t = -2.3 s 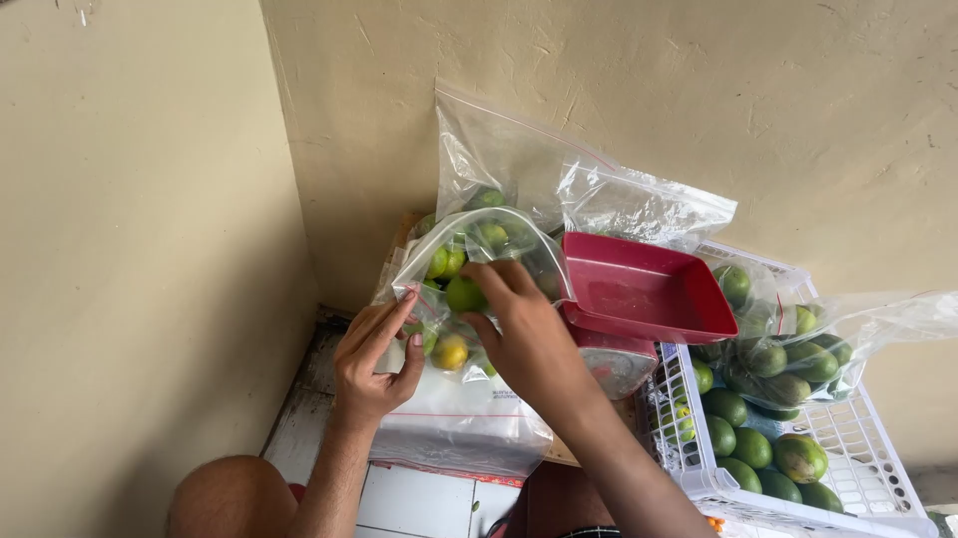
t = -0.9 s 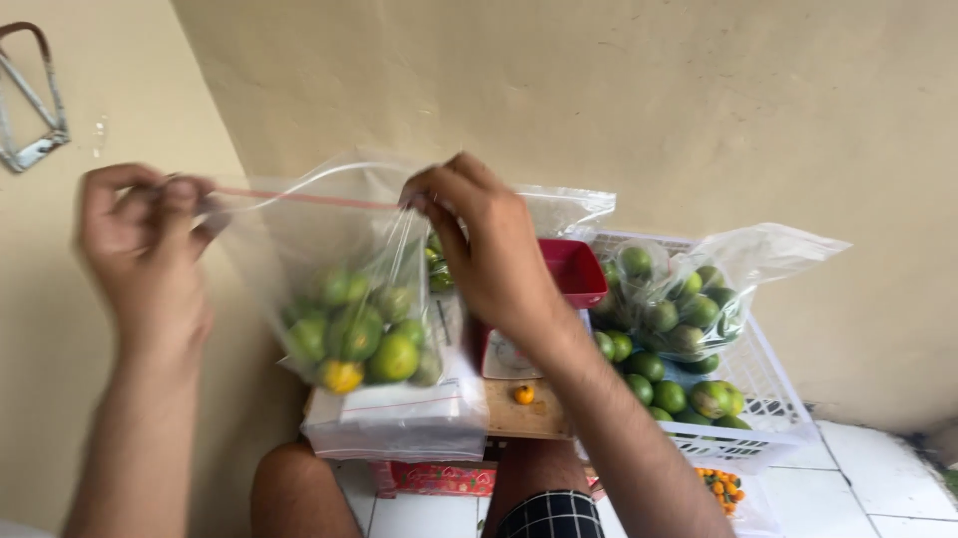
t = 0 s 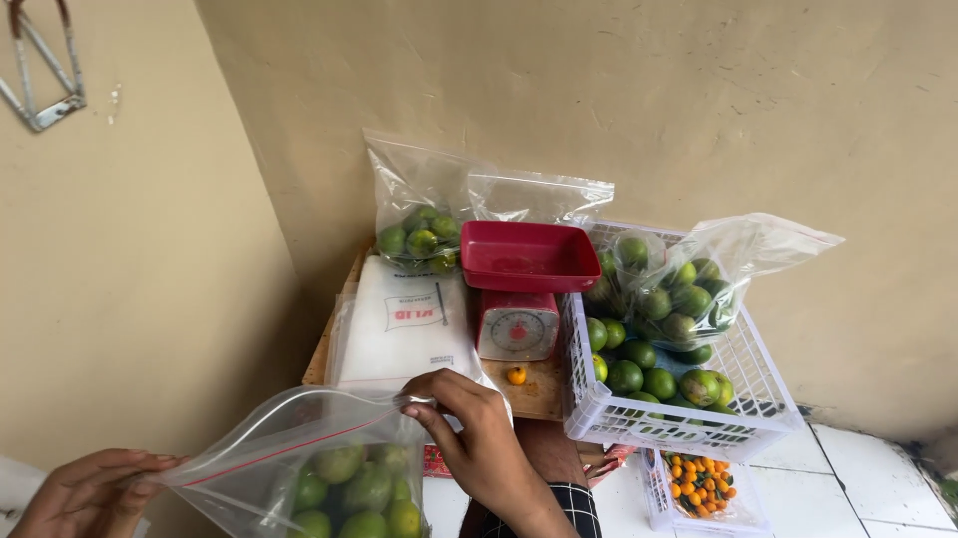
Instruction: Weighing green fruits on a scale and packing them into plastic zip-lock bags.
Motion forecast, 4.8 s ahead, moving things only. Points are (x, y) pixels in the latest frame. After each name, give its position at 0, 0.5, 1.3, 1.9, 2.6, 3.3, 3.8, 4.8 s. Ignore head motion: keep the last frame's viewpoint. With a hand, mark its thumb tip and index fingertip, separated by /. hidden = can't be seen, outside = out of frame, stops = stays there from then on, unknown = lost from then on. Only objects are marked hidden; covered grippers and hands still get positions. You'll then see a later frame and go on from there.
clear zip-lock bag of green fruits: (329, 478) (263, 509) (282, 492) (289, 497) (307, 460) (355, 443) (400, 440) (394, 293)
stack of empty zip-lock bags: (407, 329) (407, 329) (405, 336) (395, 340) (348, 307) stops
left hand: (149, 478)/(144, 460) outside outside outside/(80, 525) (99, 500)/(112, 482) (235, 410)/(238, 386) (427, 469)/(388, 352) (393, 213)/(407, 212)
right hand: (407, 405)/(406, 405) (412, 407)/(410, 363) (397, 453)/(384, 378) (447, 355)/(422, 325) (416, 428)/(402, 388) (449, 364)/(451, 357) (454, 361)/(464, 353) (465, 226)/(469, 214)

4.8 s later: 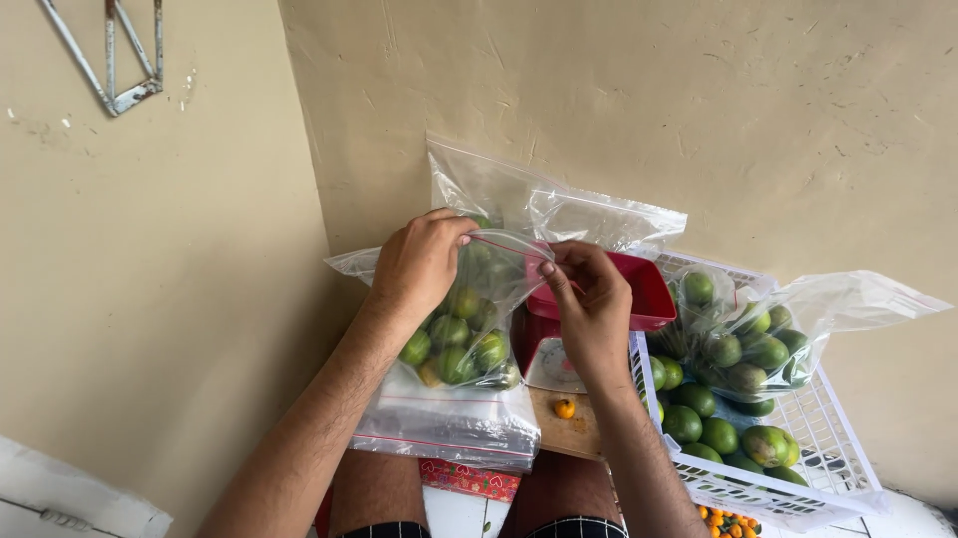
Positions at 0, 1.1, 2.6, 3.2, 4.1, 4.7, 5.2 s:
clear zip-lock bag of green fruits: (457, 326) (471, 346) (473, 346) (474, 343) (483, 353) stops
left hand: (462, 237)/(475, 236) (523, 280)/(524, 276) (493, 286)/(495, 275) (487, 281)/(491, 272) (519, 301)/(521, 287) stops
right hand: (545, 264)/(550, 250) (540, 280)/(539, 279) (523, 298)/(522, 292) (542, 295)/(544, 290) (538, 298)/(538, 295) (541, 296)/(538, 291) (536, 298)/(536, 299)

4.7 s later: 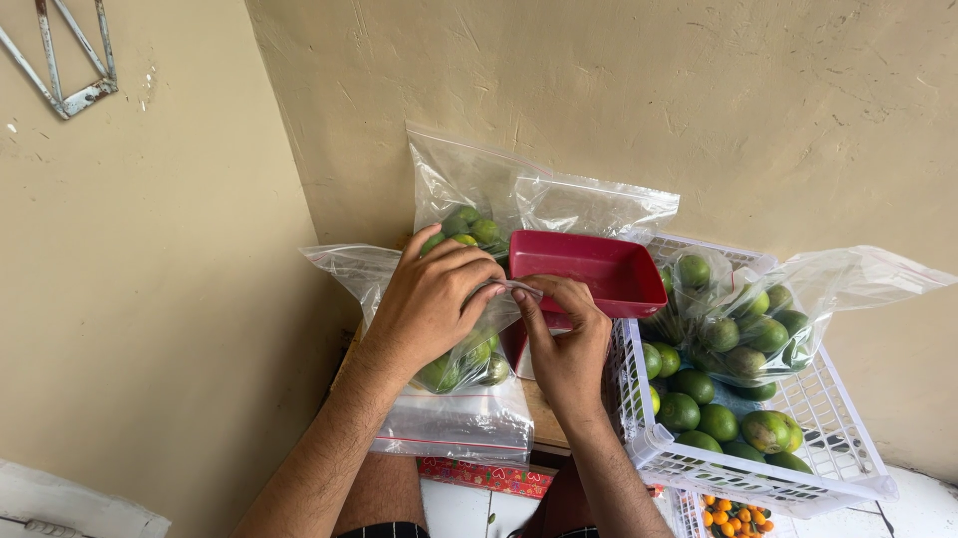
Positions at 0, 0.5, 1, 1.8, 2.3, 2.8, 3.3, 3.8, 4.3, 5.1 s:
clear zip-lock bag of green fruits: (461, 351) (460, 352) (446, 336) (428, 325) (422, 325) (421, 326) (421, 321) (414, 321) (394, 341) (396, 340)
left hand: (498, 287)/(501, 276) (499, 290)/(502, 282) (455, 284)/(458, 273) (403, 269)/(406, 262) (344, 257)/(348, 235) (344, 252)/(345, 245) (337, 234)/(337, 223) (340, 236)/(345, 231) (341, 244)/(347, 240) (361, 248)/(365, 244)
right hand: (519, 286)/(517, 282) (515, 289)/(515, 290) (523, 292)/(520, 293) (482, 297)/(491, 272) (485, 283)/(480, 276) (487, 287)/(481, 277) (488, 285)/(483, 279) (452, 288)/(452, 259) (355, 250)/(356, 245) (377, 248)/(377, 244)

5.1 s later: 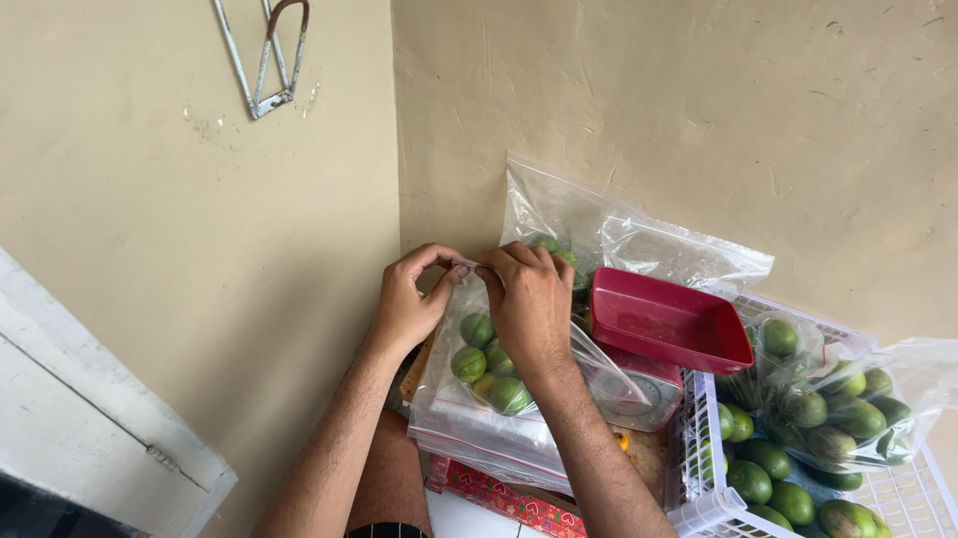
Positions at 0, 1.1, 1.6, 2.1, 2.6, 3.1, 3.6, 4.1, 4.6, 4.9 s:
clear zip-lock bag of green fruits: (482, 356) (504, 353) (511, 353) stops
left hand: (465, 265)/(469, 262) (504, 276)/(510, 272) (510, 283)/(511, 279) (520, 289)/(521, 286) (523, 292)/(523, 293) (523, 297)/(524, 292) (521, 290)/(520, 289) stops
right hand: (480, 268)/(480, 264) (522, 293)/(528, 289) (541, 305)/(544, 298) (550, 310)/(554, 305) (554, 308)/(551, 305) (546, 309)/(548, 305) (545, 310)/(549, 306) (541, 307)/(544, 303) (532, 303)/(533, 300) (534, 303)/(536, 299)

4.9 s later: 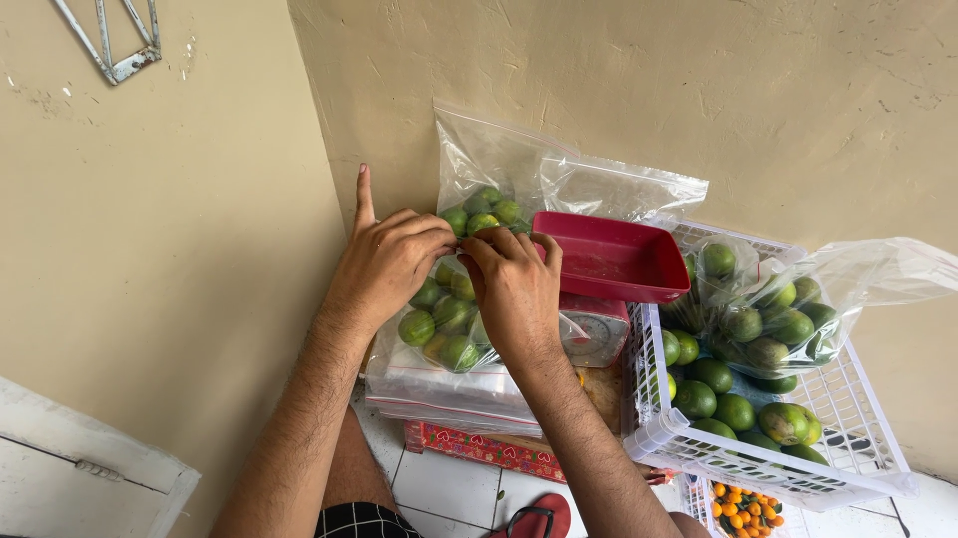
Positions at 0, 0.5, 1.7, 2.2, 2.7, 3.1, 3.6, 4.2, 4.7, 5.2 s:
clear zip-lock bag of green fruits: (449, 314) (448, 314) (448, 317) (450, 315) (454, 306) (454, 302) (455, 302) (468, 323) stops
left hand: (448, 245)/(453, 241) (438, 243)/(438, 241) (459, 250)/(457, 249) (464, 250)/(463, 249) (437, 239)/(439, 232) (394, 226)/(393, 214) (375, 221)/(380, 215) (514, 262)/(513, 254) (516, 260)/(515, 257) (504, 256)/(501, 252)
right hand: (465, 255)/(467, 251) (465, 258)/(469, 250) (471, 260)/(471, 257) (484, 264)/(487, 259) (515, 274)/(516, 272) (542, 271)/(545, 268) (540, 266)/(541, 260) (540, 268)/(542, 262) (530, 270)/(532, 263) (528, 268)/(527, 260)

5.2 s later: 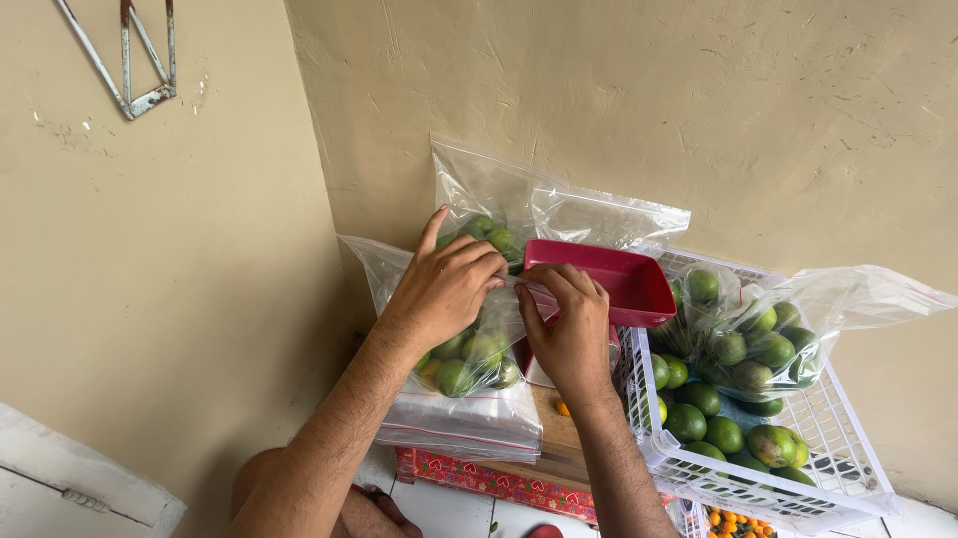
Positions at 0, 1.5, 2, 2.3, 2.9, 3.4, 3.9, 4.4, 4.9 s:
clear zip-lock bag of green fruits: (467, 347) (447, 341) (443, 342) (441, 334) (439, 334) stops
left hand: (499, 280)/(495, 277) (456, 276)/(457, 276) (458, 277)/(455, 276) (421, 264)/(418, 262) (423, 264)/(421, 261) (441, 274)/(441, 271) (425, 272)/(426, 252) (383, 255)/(386, 248) (416, 269)/(419, 261)
right hand: (521, 291)/(521, 283) (486, 293)/(485, 284) (471, 287)/(471, 281) (468, 291)/(472, 282) (463, 290)/(467, 277) (462, 284)/(460, 283) (460, 282)/(461, 280) (453, 279)/(453, 274) (443, 284)/(445, 272)

